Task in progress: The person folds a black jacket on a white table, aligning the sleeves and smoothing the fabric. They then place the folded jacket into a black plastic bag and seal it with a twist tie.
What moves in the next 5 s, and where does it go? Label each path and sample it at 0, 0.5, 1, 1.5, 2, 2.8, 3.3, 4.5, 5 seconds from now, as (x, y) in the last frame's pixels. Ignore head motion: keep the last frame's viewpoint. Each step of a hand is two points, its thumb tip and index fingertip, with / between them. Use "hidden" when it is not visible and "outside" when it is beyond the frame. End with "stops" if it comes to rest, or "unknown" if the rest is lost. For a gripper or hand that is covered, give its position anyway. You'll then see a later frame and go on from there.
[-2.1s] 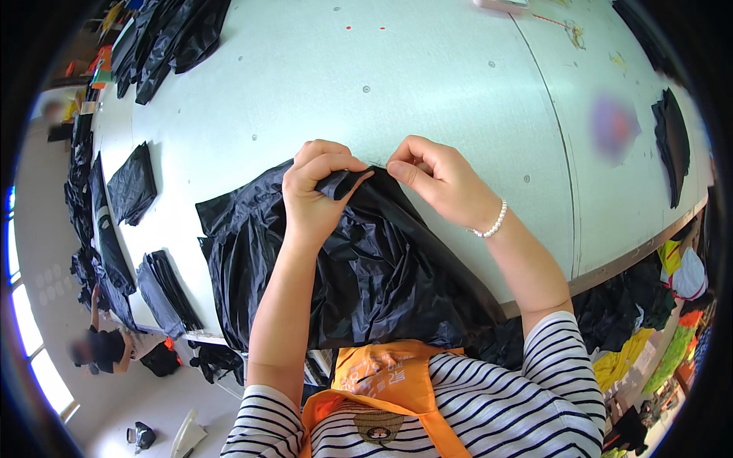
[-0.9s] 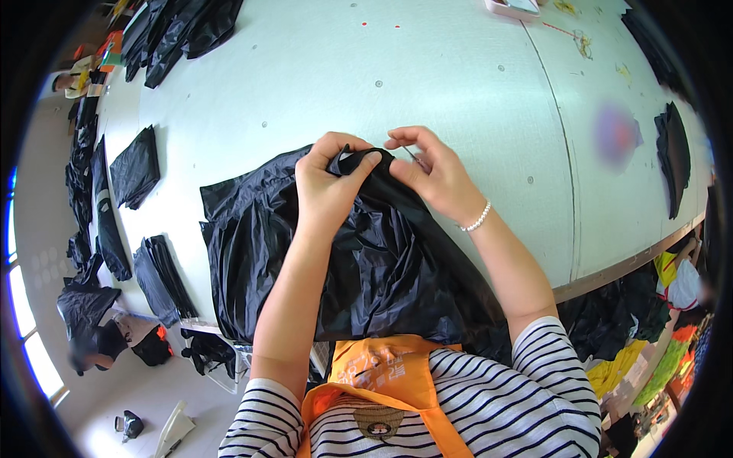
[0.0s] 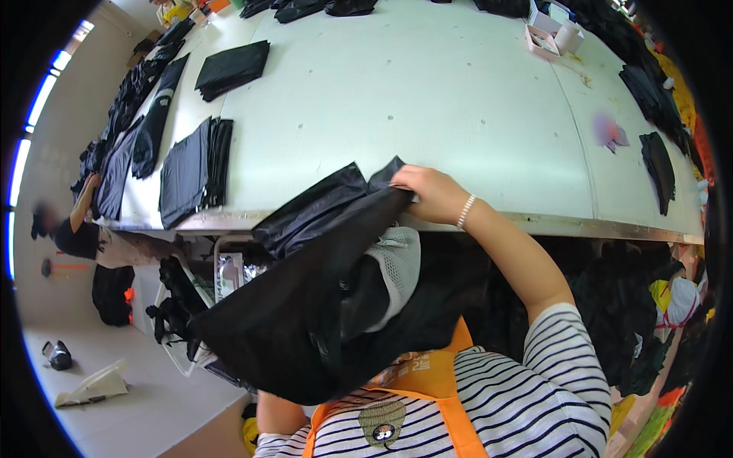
black jacket: (321, 292) (487, 380) (432, 136) (422, 83) (425, 104) (453, 125) (403, 112) (387, 125) (374, 117)
small metal thread snips: hidden hidden hidden (445, 23) (468, 83) (492, 190) (447, 190) (402, 180) (386, 169)
left hand: (305, 343)/(308, 323) (408, 404)/(403, 367) unknown
right hand: (406, 204)/(392, 185) (606, 328)/(612, 323) unknown

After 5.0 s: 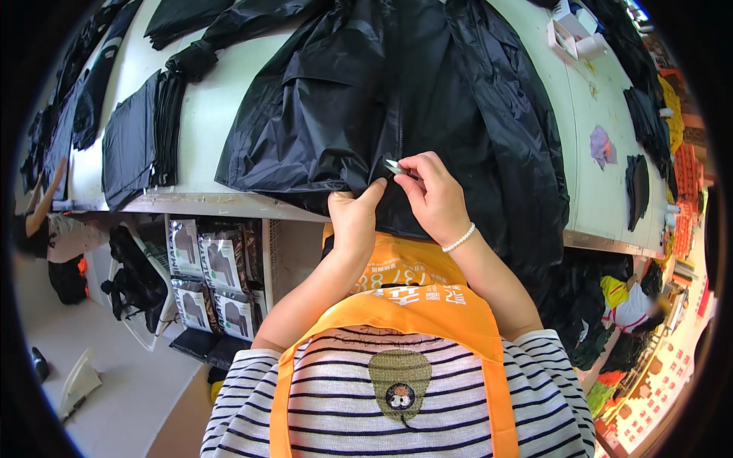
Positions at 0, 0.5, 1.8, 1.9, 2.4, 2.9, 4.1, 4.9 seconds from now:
black jacket: (395, 97) (407, 105) (460, 120) (457, 120) (414, 112) (388, 87) (352, 57) (341, 44)
small metal thread snips: (400, 169) (438, 157) (481, 204) (479, 201) (446, 204) (384, 163) (308, 95) (300, 80)
left hand: (381, 180)/(379, 182) (394, 194)/(397, 200) (453, 203)/(454, 199) (451, 203)/(455, 200) (332, 190)/(335, 191) (198, 54)/(196, 59) (269, 94)/(279, 100) (267, 94)/(269, 95)
right hand: (400, 175)/(407, 169) (418, 164)/(419, 174) (473, 208)/(480, 202) (474, 206)/(479, 196) (443, 209)/(441, 189) (373, 162)/(378, 148) (287, 94)/(293, 82) (281, 77)/(289, 75)

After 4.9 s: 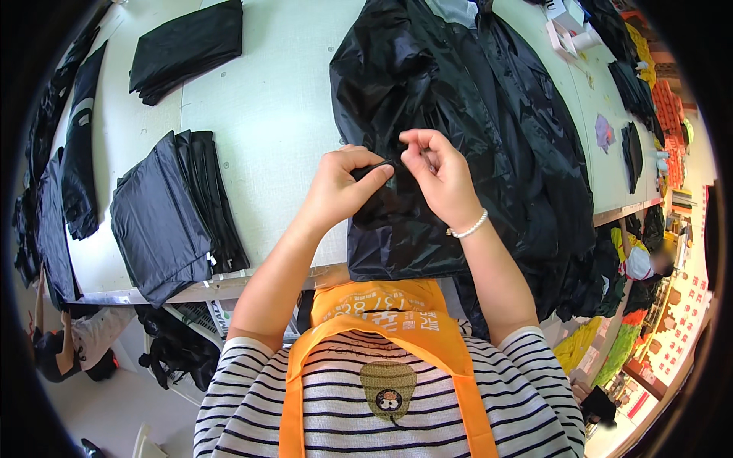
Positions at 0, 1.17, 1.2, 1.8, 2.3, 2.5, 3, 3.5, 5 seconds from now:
black jacket: (464, 120) (465, 120) (463, 120) (471, 138) (465, 142) (462, 141) (473, 157) stops
small metal thread snips: (428, 160) (429, 186) (422, 181) (434, 204) (443, 225) (459, 220) (438, 246) (427, 236) hidden
left hand: (387, 174)/(380, 170) (380, 177)/(377, 161) (381, 177)/(378, 161) (278, 138)/(268, 144) (284, 180)/(276, 175) (340, 211)/(328, 208) (360, 230)/(363, 215) (367, 231)/(373, 227) (380, 236)/(382, 235)
right hand: (404, 155)/(410, 151) (400, 217)/(395, 164) (393, 218)/(389, 167) (332, 250)/(357, 237) (427, 213)/(437, 209) (445, 206)/(447, 195) (423, 231)/(423, 224) (426, 247)/(427, 226) (430, 217)/(437, 211)

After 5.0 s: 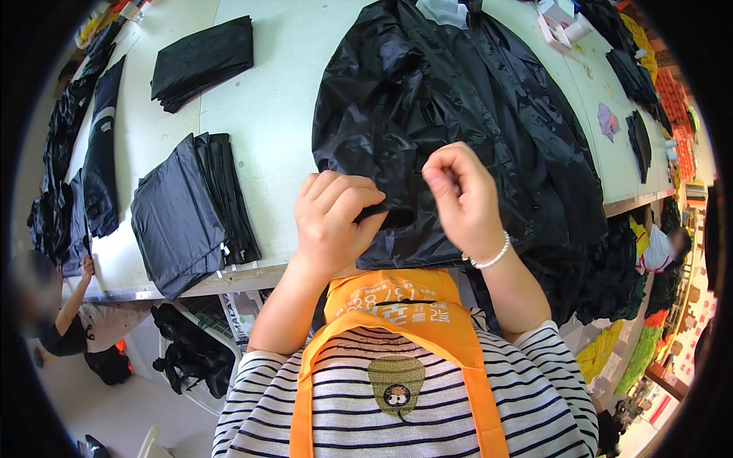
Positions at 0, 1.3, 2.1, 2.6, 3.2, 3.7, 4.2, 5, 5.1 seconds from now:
black jacket: (458, 126) (483, 135) (510, 152) (544, 161) stops
small metal thread snips: hidden (411, 183) (566, 178) (591, 221) (579, 223) stops
left hand: (375, 207)/(374, 200) (343, 212)/(342, 211) (478, 217)/(473, 181) (568, 234)/(582, 211) (568, 205)/(571, 202) (572, 226)/(574, 222) (571, 219)/(572, 215) stops
right hand: (419, 183)/(424, 176) (403, 187)/(414, 184) (562, 180)/(557, 168) (591, 220)/(587, 210) (576, 222)/(577, 217) (575, 220)/(576, 209) (578, 231)/(580, 227) stops

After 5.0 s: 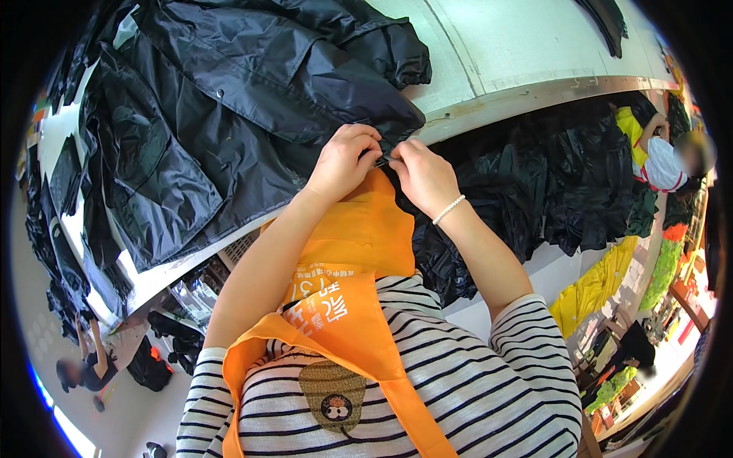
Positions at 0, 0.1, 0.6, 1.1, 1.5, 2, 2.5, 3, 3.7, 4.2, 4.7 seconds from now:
black jacket: (240, 114) (239, 115) (238, 115) (237, 116) (239, 114) (241, 115) (241, 116) (226, 127) (181, 161) (195, 143) (192, 143)
small metal thread snips: (392, 159) (400, 155) (400, 153) (387, 158) (408, 155) (393, 156) (387, 153) (401, 141) hidden hidden hidden
left hand: (374, 155)/(374, 149) (372, 154)/(372, 148) (370, 150)/(369, 144) (370, 148)/(371, 142) (373, 156)/(378, 151) (372, 149)/(374, 144) (375, 149)/(375, 145) (295, 243)/(292, 236) (241, 220)/(223, 201) (202, 211)/(207, 204) (193, 208)/(188, 203)
right hand: (395, 163)/(400, 158) (396, 159)/(402, 152) (400, 159)/(411, 148) (386, 166)/(396, 156) (403, 161)/(415, 151) (397, 165)/(401, 154) (392, 160)/(398, 157) (389, 148)/(395, 118) (416, 27)/(412, 53) (245, 228)/(240, 216) (418, 71)/(447, 54)

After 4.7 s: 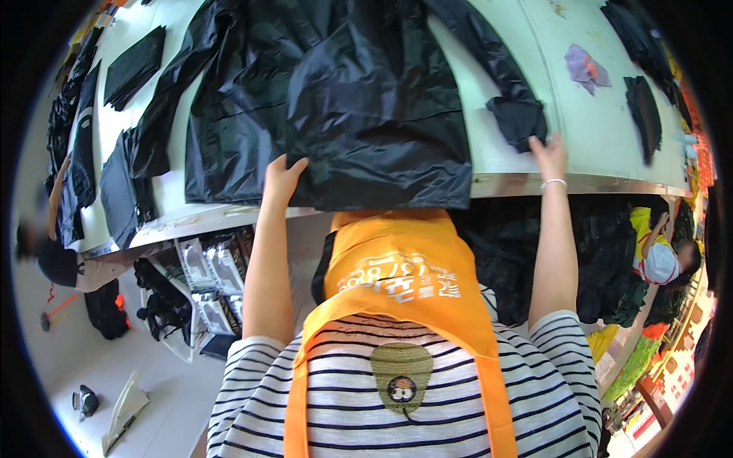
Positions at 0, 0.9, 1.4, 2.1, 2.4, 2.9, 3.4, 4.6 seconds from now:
black jacket: (326, 103) (328, 108) (326, 94) (327, 79) (333, 69) (334, 61) (338, 70) (349, 66)
small metal thread snips: hidden (466, 177) (477, 143) (526, 142) (497, 120) (490, 141) (515, 122) (517, 141)
left hand: (297, 163)/(289, 157) (398, 161)/(390, 144) (418, 188)/(424, 157) (441, 154)/(433, 125) (445, 136)/(445, 120) (444, 105)/(452, 112) (462, 126)/(455, 126) (471, 135)/(488, 123)
right hand: (529, 136)/(547, 131) (444, 181)/(449, 161) (448, 144)/(452, 142) (500, 136)/(499, 119) (467, 126)/(459, 121) (481, 119)/(477, 114) (495, 112)/(501, 109) (486, 159)/(491, 146)

